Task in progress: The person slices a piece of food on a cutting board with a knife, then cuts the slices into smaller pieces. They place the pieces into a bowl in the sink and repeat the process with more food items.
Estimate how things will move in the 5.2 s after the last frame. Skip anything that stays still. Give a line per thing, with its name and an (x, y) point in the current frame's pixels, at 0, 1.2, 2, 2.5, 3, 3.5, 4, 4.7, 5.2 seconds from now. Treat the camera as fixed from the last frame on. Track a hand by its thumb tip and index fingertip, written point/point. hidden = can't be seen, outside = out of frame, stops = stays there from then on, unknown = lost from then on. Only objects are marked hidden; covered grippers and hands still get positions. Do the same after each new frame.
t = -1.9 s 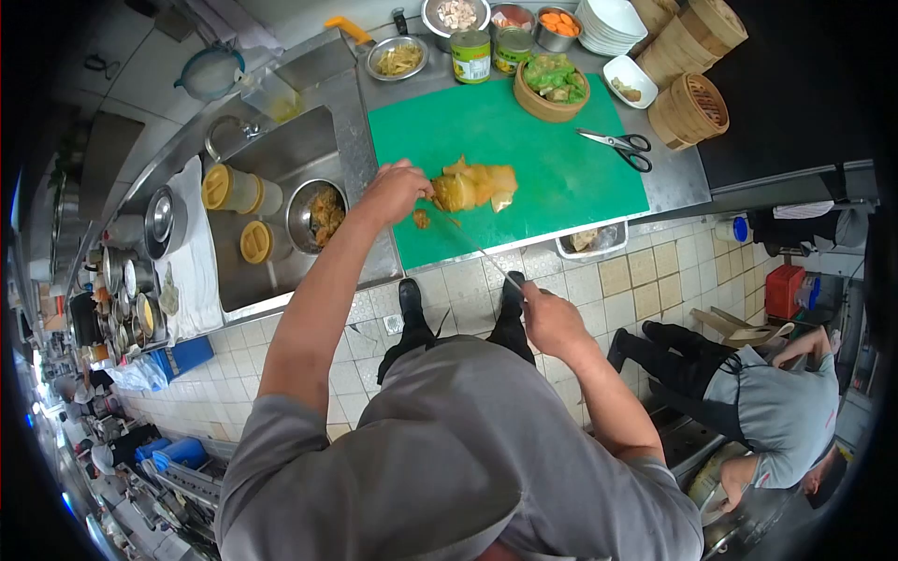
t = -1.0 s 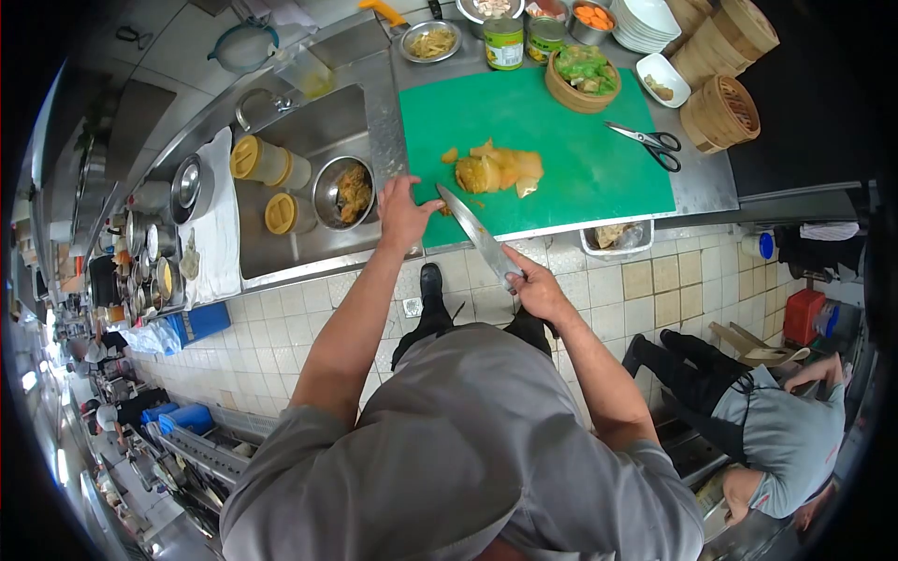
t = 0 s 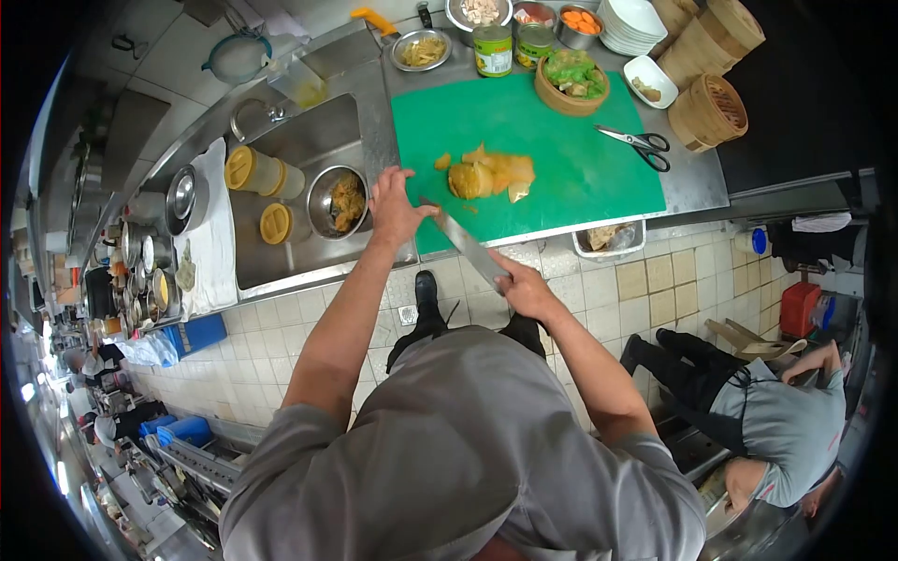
long steel kitchen knife: (469, 247) (541, 228) (590, 198) (544, 172) (522, 150) (530, 164) (528, 170) (515, 153) (521, 169)
left hand: (433, 209)/(410, 170) (460, 179)/(443, 148) (532, 187)/(532, 166) (515, 170)/(520, 164) (510, 168)/(519, 162) (512, 167)/(518, 160) (512, 173)/(514, 167) (498, 169)/(508, 162) (491, 172)/(509, 165)
right hand: (500, 275)/(491, 247) (571, 281)/(568, 252) (607, 244)/(608, 223) (568, 217)/(568, 203) (552, 198)/(552, 188) (557, 205)/(556, 194) (552, 214)/(553, 206) (537, 192)/(542, 185) (544, 213)/(547, 206)

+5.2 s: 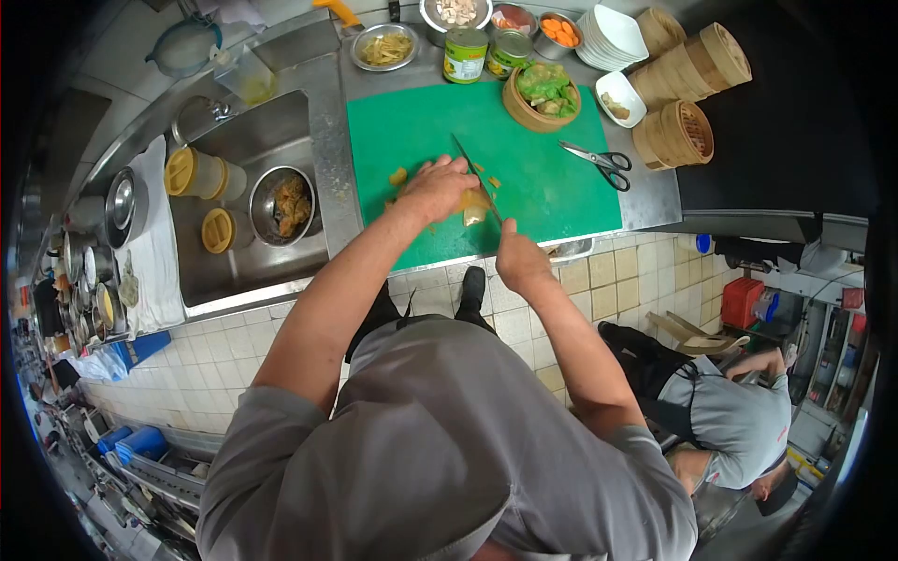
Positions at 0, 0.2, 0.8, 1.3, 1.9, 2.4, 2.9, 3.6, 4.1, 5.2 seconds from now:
long steel kitchen knife: (485, 191) (476, 171) (477, 186) (472, 175) (471, 173) (472, 187) (466, 186) (456, 167) (454, 168) (452, 182)
left hand: (454, 192)/(473, 185) (454, 191)/(472, 184) (452, 191)/(470, 181) (454, 190)/(464, 185) (454, 190)/(463, 182) (453, 192)/(459, 181) (452, 190)/(453, 183) (433, 195)/(450, 187) (432, 197)/(449, 180) (431, 191)/(440, 177)
right hand: (507, 237)/(509, 229) (500, 217)/(501, 208) (501, 241)/(503, 234) (488, 227)/(492, 217) (493, 220)/(496, 210) (491, 239)/(494, 228) (484, 237)/(488, 229) (477, 214)/(480, 206) (477, 210)/(481, 201) (469, 234)/(473, 226)

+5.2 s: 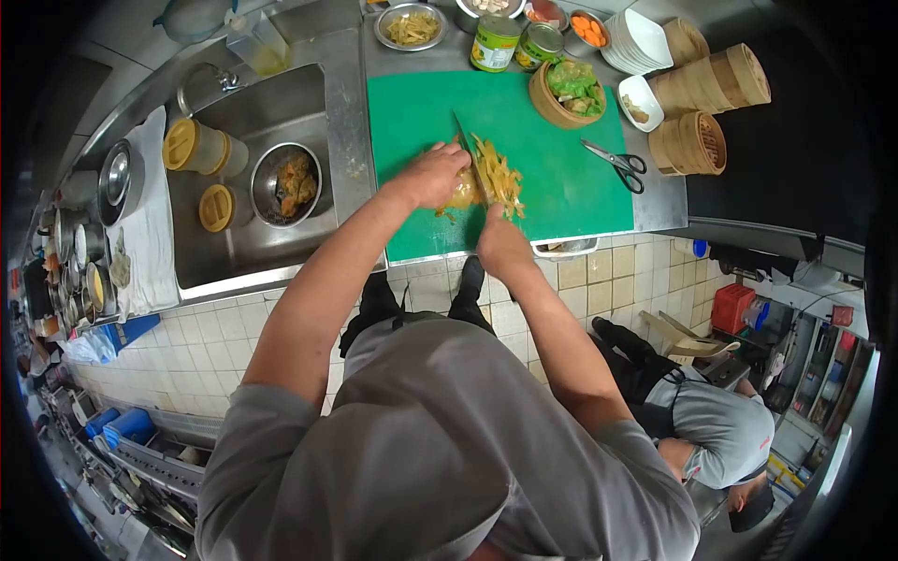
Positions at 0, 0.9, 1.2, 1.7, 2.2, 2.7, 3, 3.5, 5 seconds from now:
long steel kitchen knife: (477, 171) (467, 163) (471, 168) (463, 157) (468, 158) (469, 166) (458, 147) (460, 154) (455, 172)
left hand: (454, 179)/(465, 165) (457, 181)/(461, 166) (456, 178)/(457, 165) (450, 167)/(457, 151) (445, 185)/(460, 170) (445, 183)/(457, 167) (446, 182)/(454, 168) (445, 182)/(449, 168) (423, 187)/(446, 173)
right hand: (492, 226)/(495, 218) (484, 222)/(488, 214) (489, 221)/(492, 208) (477, 211)/(483, 201) (485, 214)/(487, 207) (489, 222)/(493, 213) (476, 199)/(480, 188) (477, 203)/(481, 193) (479, 228)/(482, 217)

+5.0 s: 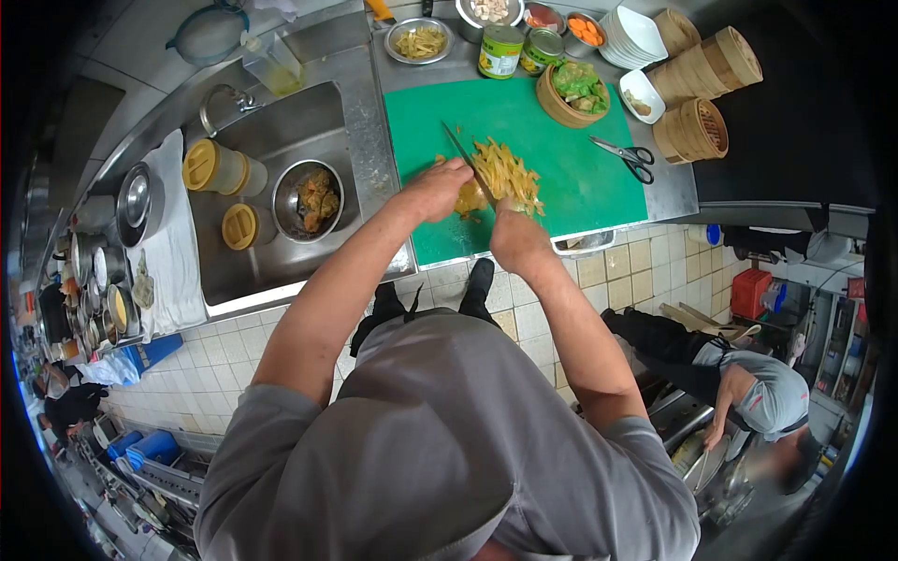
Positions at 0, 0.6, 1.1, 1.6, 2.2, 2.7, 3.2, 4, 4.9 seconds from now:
long steel kitchen knife: (477, 174) (468, 169) (472, 170) (472, 181) (462, 164) (457, 158) (458, 169) (447, 165) (440, 164)
left hand: (448, 191)/(469, 176) (447, 191)/(467, 180) (451, 191)/(461, 180) (451, 193)/(460, 183) (452, 193)/(458, 179) (446, 193)/(453, 180) (443, 190)/(447, 180) (441, 191)/(443, 184) (437, 192)/(438, 187)
right hand: (505, 225)/(506, 215) (490, 220)/(492, 210) (496, 214)/(497, 204) (492, 229)/(494, 218) (483, 215)/(485, 207) (480, 206)/(482, 198) (480, 213)/(482, 203) (463, 216)/(469, 207) (458, 217)/(464, 207)

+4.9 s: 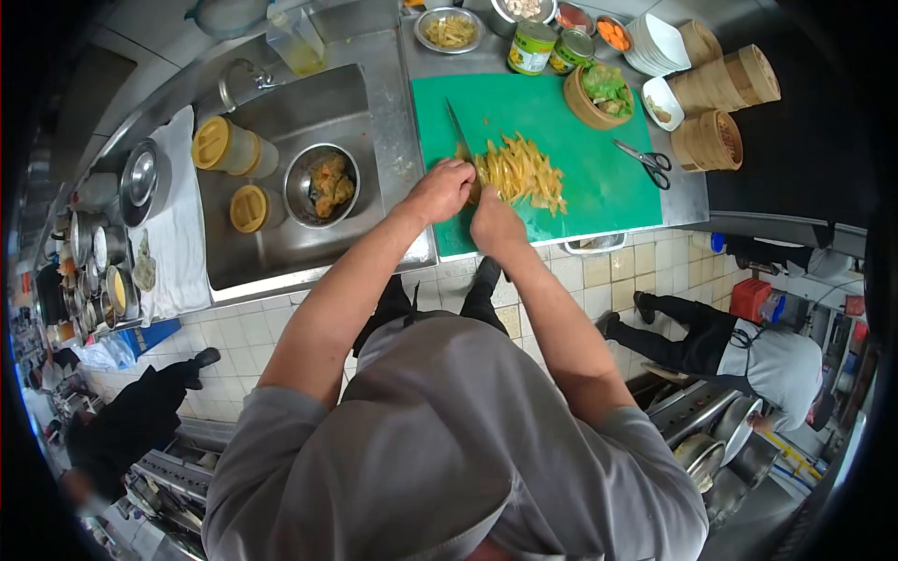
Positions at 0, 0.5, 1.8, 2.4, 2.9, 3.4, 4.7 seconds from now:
left hand: (465, 183)/(466, 178) (464, 182)/(465, 178) (465, 159)/(455, 155) (464, 184)/(463, 180) (465, 184)/(466, 182) (464, 185)/(464, 184) (463, 192)/(466, 192)
right hand: (485, 210)/(491, 200) (483, 210)/(487, 199) (494, 210)/(499, 203) (497, 209)/(501, 203) (506, 226)/(506, 216) (502, 219)/(505, 208) (484, 209)/(487, 199)

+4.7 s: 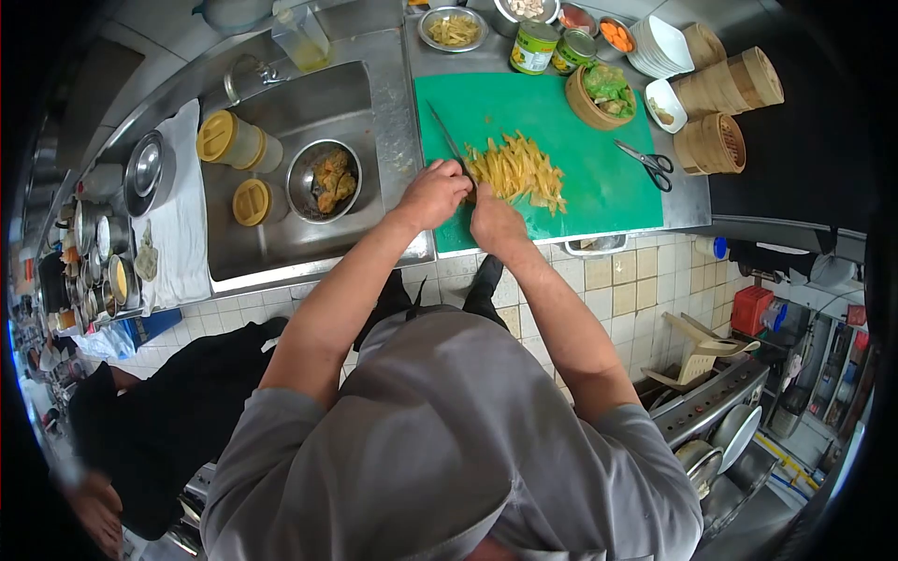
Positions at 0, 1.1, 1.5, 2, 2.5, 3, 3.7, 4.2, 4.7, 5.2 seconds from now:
long steel kitchen knife: (462, 156) (464, 172) (462, 173) (454, 164) (456, 172) (469, 184) (607, 229) (577, 166) (573, 163) (581, 167)
whole pickled vegetable chunk: (333, 171) (333, 171) (333, 171) (333, 171) (333, 171) (333, 171) (333, 171) (333, 171) (332, 164) (353, 169)
left hand: (462, 189)/(465, 188) (453, 193)/(457, 185) (452, 188)/(454, 185) (450, 185)/(450, 185) (448, 186)/(448, 183) (445, 187)/(449, 178) (497, 196)/(504, 167) (472, 189)/(473, 148) (333, 168)/(311, 159) (363, 174)/(341, 161)
right hand: (482, 206)/(486, 196) (486, 226)/(488, 214) (483, 225)/(486, 215) (476, 212)/(479, 202) (484, 224)/(484, 211) (488, 218)/(502, 206) (621, 275)/(623, 265) (593, 208)/(600, 197) stops

